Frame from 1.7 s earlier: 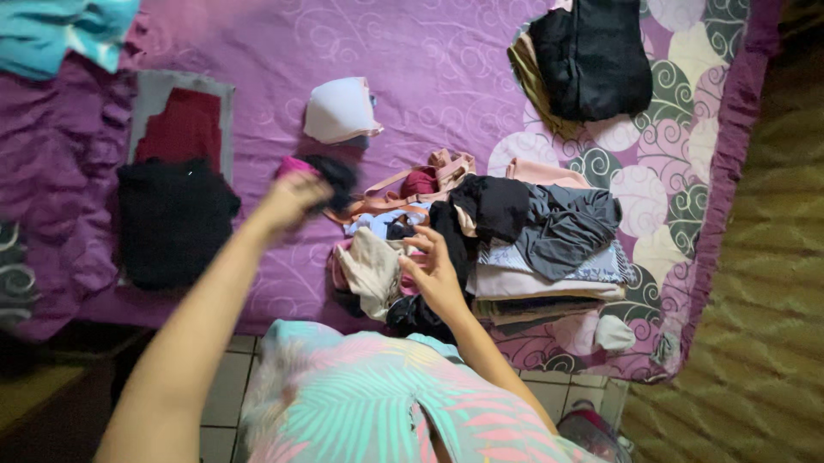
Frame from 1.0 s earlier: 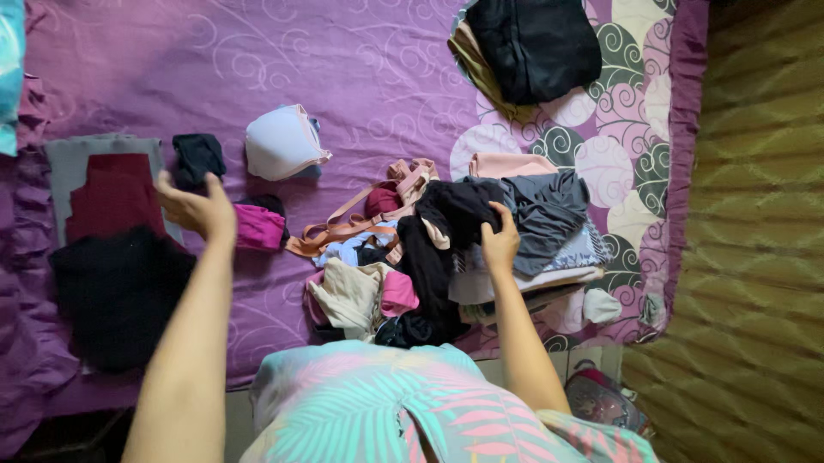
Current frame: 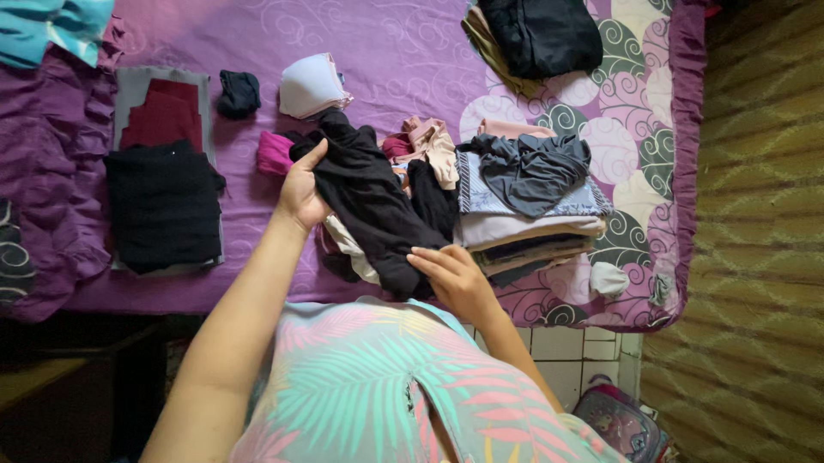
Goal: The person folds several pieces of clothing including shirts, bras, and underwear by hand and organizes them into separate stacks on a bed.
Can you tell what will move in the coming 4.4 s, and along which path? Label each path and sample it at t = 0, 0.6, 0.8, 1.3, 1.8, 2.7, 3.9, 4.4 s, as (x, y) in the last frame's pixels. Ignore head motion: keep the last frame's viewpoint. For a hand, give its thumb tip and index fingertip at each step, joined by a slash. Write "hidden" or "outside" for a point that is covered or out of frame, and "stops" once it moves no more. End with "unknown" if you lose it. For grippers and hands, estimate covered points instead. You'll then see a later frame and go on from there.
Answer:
short black garment: (367, 199) (421, 248) (407, 238) (404, 212) (432, 24) (446, 63) stops
long black garment: (434, 202) (434, 202) (434, 202) (434, 202) (434, 202) (430, 219) (422, 187) (459, 155)
left hand: (324, 142)/(353, 140) (406, 265)/(416, 183) (407, 230)/(413, 206) (382, 181)/(375, 149) (313, 204)/(303, 180) (336, 229)/(335, 211) (403, 183)/(416, 173) (422, 182)/(428, 169)
right hand: (432, 277)/(411, 258) (427, 248)/(410, 225) (423, 213)/(419, 188) (418, 182)/(411, 173) (459, 14)/outside (437, 234)/(439, 226) (506, 221)/(484, 170) (476, 168)/(531, 118)

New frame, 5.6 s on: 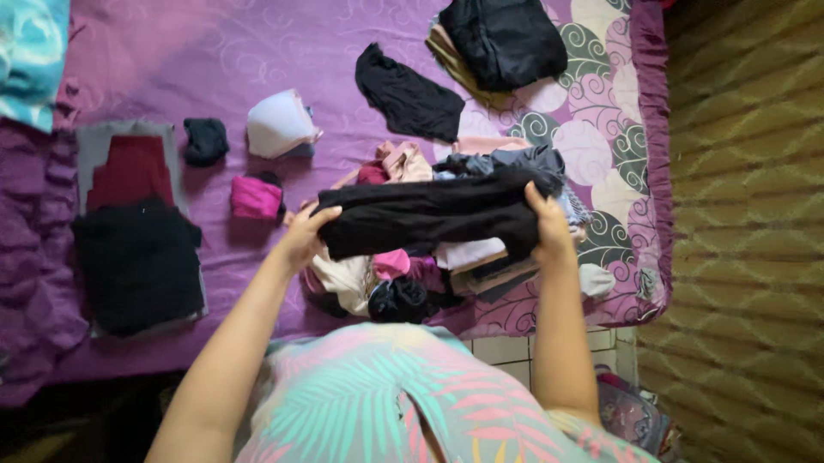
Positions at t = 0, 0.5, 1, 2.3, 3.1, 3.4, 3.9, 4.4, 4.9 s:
long black garment: (427, 215) (402, 89) (406, 100) stops
gray garment: (521, 163) (521, 163) (521, 163) (465, 96) (401, 226) (408, 361) hidden outside hidden
left hand: (336, 210)/(343, 199) (330, 67)/(328, 61) (349, 144)/(330, 118) (318, 178)/(312, 165) (336, 235)/(363, 235) (325, 244)/(368, 245) (363, 307)/(394, 297) (372, 454)/(424, 406) (398, 292)/(415, 271)
right hand: (531, 185)/(519, 180) (491, 95)/(483, 96) (476, 107)/(488, 108) (475, 148)/(509, 141) (495, 213)/(484, 190) (452, 260)/(439, 242) (612, 348)/(597, 303) (758, 442)/(740, 384) (491, 260)/(463, 249)

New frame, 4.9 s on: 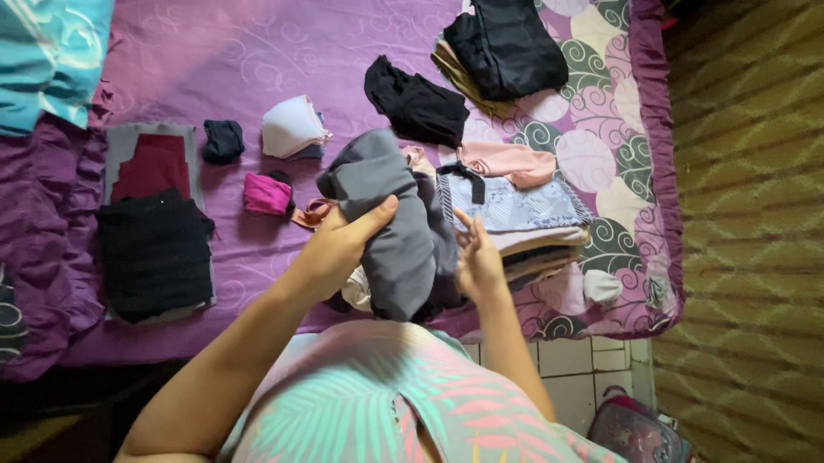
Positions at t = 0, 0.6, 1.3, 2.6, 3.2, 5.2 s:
gray garment: (390, 225) (457, 165) (400, 246) (352, 236) (230, 265) (130, 249)
left hand: (389, 202)/(405, 192) (462, 120)/(476, 113) (318, 263)/(325, 264) (332, 263)/(339, 253) (215, 273)/(207, 253) (186, 334)/(118, 338)
right hand: (480, 217)/(454, 209) (400, 194)/(397, 170) (484, 209)/(464, 200) (347, 269)/(337, 258) (329, 283)/(319, 272) (490, 142)/(491, 138)

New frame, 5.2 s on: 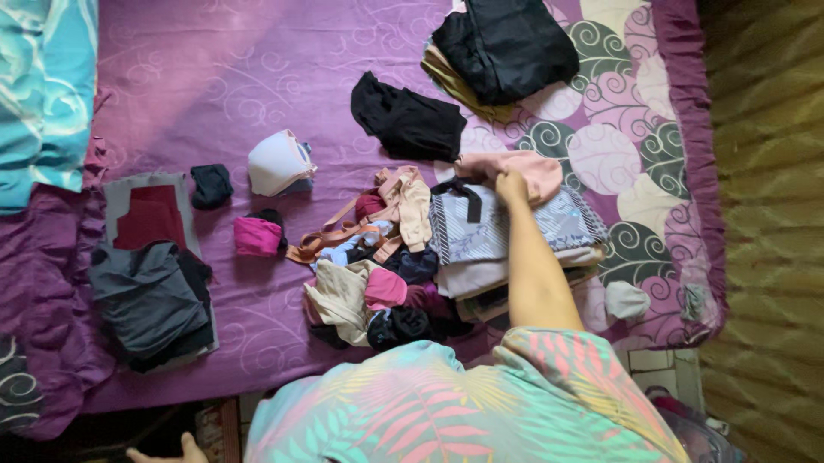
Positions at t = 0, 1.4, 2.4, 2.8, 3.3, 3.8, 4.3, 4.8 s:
light pink garment: (515, 172) outside outside outside (693, 164) (632, 191) (697, 185) outside
left hand: (186, 422)/(114, 444) outside outside outside (739, 370)/(718, 312) (706, 356)/(680, 308) (712, 320)/(703, 277) outside
right hand: (499, 168)/(500, 161) outside outside outside (780, 226)/(773, 210) (673, 246)/(657, 248) (730, 216)/(730, 204) outside

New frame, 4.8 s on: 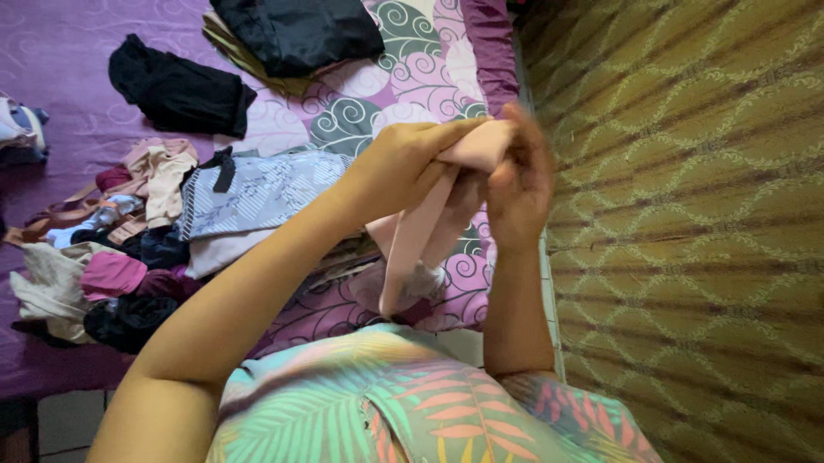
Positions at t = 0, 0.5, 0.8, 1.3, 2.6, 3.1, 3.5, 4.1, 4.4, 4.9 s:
light pink garment: (435, 206) (436, 198) (496, 167) (368, 165) (41, 438) outside outside outside outside outside
left hand: (447, 161)/(480, 116) (413, 195)/(424, 157) (295, 210)/(301, 188) (140, 132)/(138, 142) (100, 372)/(104, 341) outside outside outside outside outside
right hand: (479, 161)/(534, 99) (540, 135)/(544, 115) (711, 77)/(710, 88) (684, 87)/(673, 67) (262, 330)/(208, 276) outside outside outside outside outside

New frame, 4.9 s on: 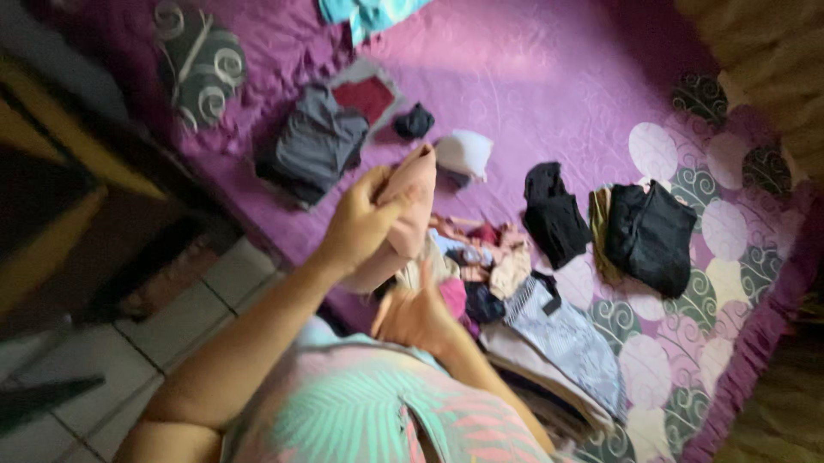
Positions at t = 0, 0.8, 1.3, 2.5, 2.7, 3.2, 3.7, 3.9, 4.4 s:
light pink garment: (403, 219) (340, 61) (356, 29) (421, 144) (421, 144) (421, 144) hidden hidden hidden
light blue patterned folded cloth: (566, 337) (566, 337) (566, 337) (519, 327) (529, 319) (560, 333) (526, 312) (537, 323) (519, 308)
left hand: (417, 197)/(409, 191) (302, 134)/(290, 129) (324, 126)/(319, 93) (385, 285)/(390, 251) (422, 287)/(422, 257) (532, 349)/(549, 327) (570, 379)/(576, 369) (592, 397)/(587, 382) (569, 353)/(560, 345)
right hand: (432, 260)/(389, 300) (397, 67)/(396, 66) (415, 164)/(431, 159) (519, 328)/(512, 326) (523, 333)/(515, 329) (568, 406)/(570, 401) (598, 437)/(595, 424) (601, 438)/(595, 425) (609, 421)/(607, 408)

